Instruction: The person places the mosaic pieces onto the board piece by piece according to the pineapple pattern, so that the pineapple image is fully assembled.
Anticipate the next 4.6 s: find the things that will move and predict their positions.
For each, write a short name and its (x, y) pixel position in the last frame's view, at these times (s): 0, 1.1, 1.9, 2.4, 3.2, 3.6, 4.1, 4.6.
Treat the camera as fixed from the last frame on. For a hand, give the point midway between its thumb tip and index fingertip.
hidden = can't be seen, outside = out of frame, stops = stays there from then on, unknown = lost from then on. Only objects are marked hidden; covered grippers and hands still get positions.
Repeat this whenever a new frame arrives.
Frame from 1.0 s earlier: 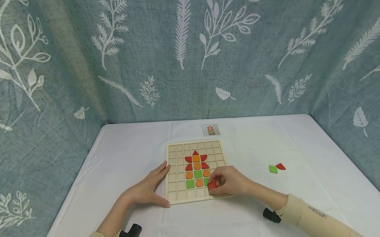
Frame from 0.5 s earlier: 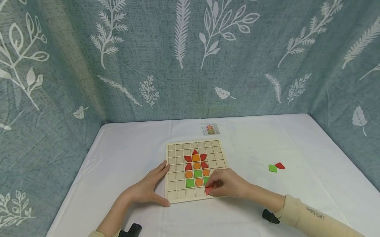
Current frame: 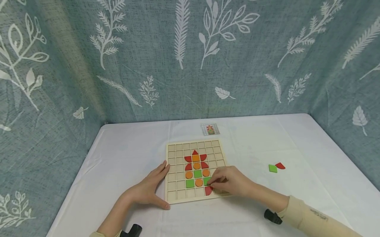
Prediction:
green square mosaic piece: (273, 169) (273, 169) (261, 163) (237, 163) (205, 185) (200, 190) stops
right hand: (202, 184) (260, 167) (253, 162) (230, 164) (199, 183) (194, 189) (195, 188) (215, 175)

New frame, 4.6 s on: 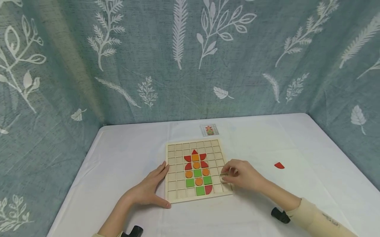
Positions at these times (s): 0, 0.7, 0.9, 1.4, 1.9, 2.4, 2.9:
red quarter-circle mosaic piece: (279, 166) (279, 166) (278, 165) (266, 163) (264, 162) (247, 155) (217, 165)
right hand: (215, 175) (267, 163) (266, 164) (257, 163) (256, 162) (240, 156) (211, 165)

